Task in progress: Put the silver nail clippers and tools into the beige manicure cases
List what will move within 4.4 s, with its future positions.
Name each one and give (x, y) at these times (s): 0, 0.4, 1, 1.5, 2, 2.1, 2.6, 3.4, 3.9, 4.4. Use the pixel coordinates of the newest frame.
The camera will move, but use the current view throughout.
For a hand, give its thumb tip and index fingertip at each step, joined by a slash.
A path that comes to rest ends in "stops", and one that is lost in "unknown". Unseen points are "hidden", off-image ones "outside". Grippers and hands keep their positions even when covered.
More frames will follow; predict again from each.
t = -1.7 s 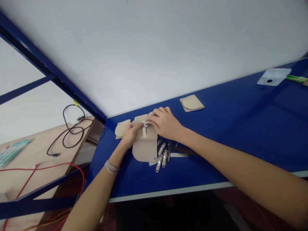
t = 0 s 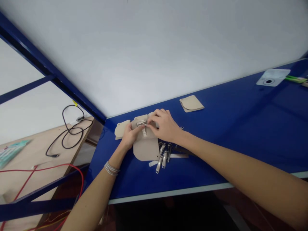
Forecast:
beige manicure case: (146, 141) (145, 141) (136, 130) (137, 128) (138, 127) (138, 127) (138, 128) (146, 134) (147, 136) (147, 136)
silver nail clipper: (142, 123) (142, 123) (129, 116) (128, 116) (128, 116) (127, 116) (128, 116) (139, 120) stops
silver nail clipper: (169, 152) (169, 152) (169, 152) (169, 152) (169, 152) (169, 152) (160, 146) (149, 125) stops
left hand: (145, 125)/(145, 122) (145, 126)/(145, 122) (129, 117)/(129, 118) (128, 118)/(128, 117) (128, 118)/(128, 116) (128, 118)/(127, 116) (129, 118)/(128, 117) (142, 125)/(141, 120) (145, 126)/(143, 121) (144, 125)/(143, 120)
right hand: (148, 124)/(149, 125) (148, 125)/(147, 124) (151, 141)/(153, 140) (153, 143)/(156, 139) (160, 153)/(159, 148) (165, 150)/(163, 145) (163, 148)/(162, 144) (152, 124)/(152, 126) (153, 122)/(153, 125) (151, 125)/(149, 124)

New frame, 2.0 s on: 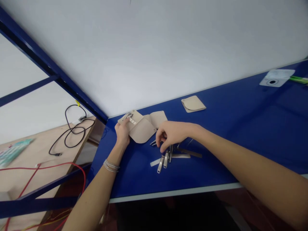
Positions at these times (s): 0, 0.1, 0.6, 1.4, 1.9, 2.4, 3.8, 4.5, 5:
beige manicure case: (140, 127) (139, 127) (140, 128) (147, 134) (149, 136) (149, 136) (149, 138) (149, 138) (144, 130)
silver nail clipper: (129, 116) (129, 116) (130, 116) (141, 120) (143, 120) (143, 120) (143, 121) (143, 121) (136, 118)
silver nail clipper: (170, 153) (170, 153) (162, 146) (151, 125) (152, 124) (150, 124) (147, 124) (146, 125) (138, 120)
left hand: (130, 117)/(129, 116) (130, 117)/(129, 116) (130, 118)/(129, 117) (144, 124)/(143, 120) (147, 125)/(145, 121) stops
right hand: (162, 153)/(161, 148) (167, 150)/(165, 145) (165, 148)/(164, 144) (154, 124)/(154, 126) (155, 122)/(155, 125) (153, 125)/(151, 124) (150, 125)/(149, 125) (151, 125)/(151, 125) (155, 132)/(155, 129)

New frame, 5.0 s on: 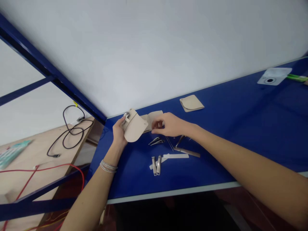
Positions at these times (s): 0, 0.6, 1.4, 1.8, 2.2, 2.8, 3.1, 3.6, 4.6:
beige manicure case: (143, 130) (139, 121) (139, 121) (140, 121) (140, 123) (148, 129) (147, 129) (148, 129) (148, 133)
silver nail clipper: (134, 118) (126, 115) (126, 115) (128, 115) (129, 115) (138, 117) (137, 116) (138, 117) (141, 119)
silver nail clipper: (136, 120) (129, 116) (130, 116) (131, 116) (132, 117) (140, 120) (140, 120) (140, 120) (142, 123)
silver nail clipper: (155, 141) (156, 143) (154, 147) stops
flat silver nail file: (176, 156) (176, 156) (176, 156) (177, 155) (165, 148) (151, 118) (151, 118) (151, 120) (151, 124)
right hand: (153, 132)/(153, 129) (156, 151)/(155, 144) (165, 161)/(164, 151) (169, 164)/(165, 156) (158, 153)/(155, 150) (155, 111)/(158, 110) (155, 114)/(159, 112) (155, 120)/(158, 115) (151, 125)/(150, 123)

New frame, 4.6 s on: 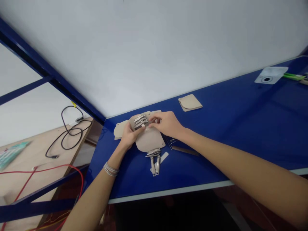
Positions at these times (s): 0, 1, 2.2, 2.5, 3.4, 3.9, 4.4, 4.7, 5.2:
left hand: (146, 127)/(141, 116) (145, 126)/(140, 116) (146, 125)/(145, 122) (146, 125)/(145, 123) (145, 125)/(141, 123) stops
right hand: (150, 125)/(149, 123) (149, 125)/(149, 124) (150, 125)/(152, 124) (151, 126)/(152, 125) (151, 126)/(150, 122) (150, 126)/(147, 126) (150, 128)/(143, 126) (150, 126)/(143, 125) (149, 129)/(140, 126)

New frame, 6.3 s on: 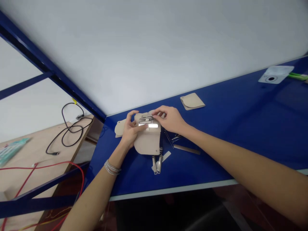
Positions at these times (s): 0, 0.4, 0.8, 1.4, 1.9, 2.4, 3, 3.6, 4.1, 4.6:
beige manicure case: (147, 134) (148, 136) (148, 130) (146, 126) (140, 119) (140, 118) (142, 118) (150, 120) (153, 121) (152, 125)
silver nail clipper: (146, 118) (146, 119) (140, 116) (134, 114) (125, 116) (126, 116) (130, 116) (138, 118) (138, 121) (138, 121)
silver nail clipper: (146, 121) (147, 123) (142, 119) (136, 117) (129, 116) (129, 115) (133, 116) (141, 118) (143, 121) (142, 121)
flat silver nail file: (151, 126) (152, 127) (147, 121) (141, 117) (134, 114) (135, 115) (137, 116) (146, 118) (148, 119) (149, 121)
thin silver ear pick: (169, 140) (169, 140) (169, 140) (169, 140) (169, 140) (159, 136) (159, 138) (161, 138) stops
left hand: (148, 126)/(138, 113) (149, 128)/(144, 114) (145, 123)/(137, 114) (139, 120)/(132, 111) (134, 117)/(129, 111) (135, 117)/(132, 114) (136, 116)/(135, 115) (145, 121)/(143, 117) (148, 125)/(144, 117) (148, 124)/(146, 118)
right hand: (155, 116)/(152, 115) (154, 116)/(149, 115) (149, 118)/(147, 120) (154, 115)/(152, 121) (166, 135)/(170, 134) (160, 138)/(156, 140) (157, 136)/(155, 139) (154, 109)/(155, 109) (157, 108)/(157, 107) (152, 117)/(152, 114)

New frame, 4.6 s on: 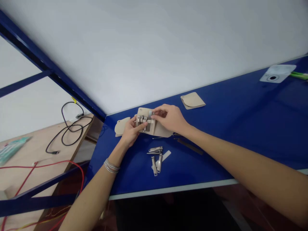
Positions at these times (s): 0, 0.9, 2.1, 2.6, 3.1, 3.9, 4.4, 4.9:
beige manicure case: (153, 124) (147, 122) (151, 134) (151, 136) (151, 128) (128, 122) stops
left hand: (148, 123)/(146, 117) (147, 124)/(148, 118) (152, 123)/(153, 121) (152, 123)/(153, 124) (148, 121)/(149, 122) (124, 122)/(120, 118) stops
right hand: (152, 117)/(152, 113) (151, 114)/(151, 110) (153, 122)/(151, 123) (153, 122)/(153, 125) (155, 117)/(154, 119) (158, 119)/(162, 111) (159, 117)/(163, 110) (158, 125)/(156, 118)

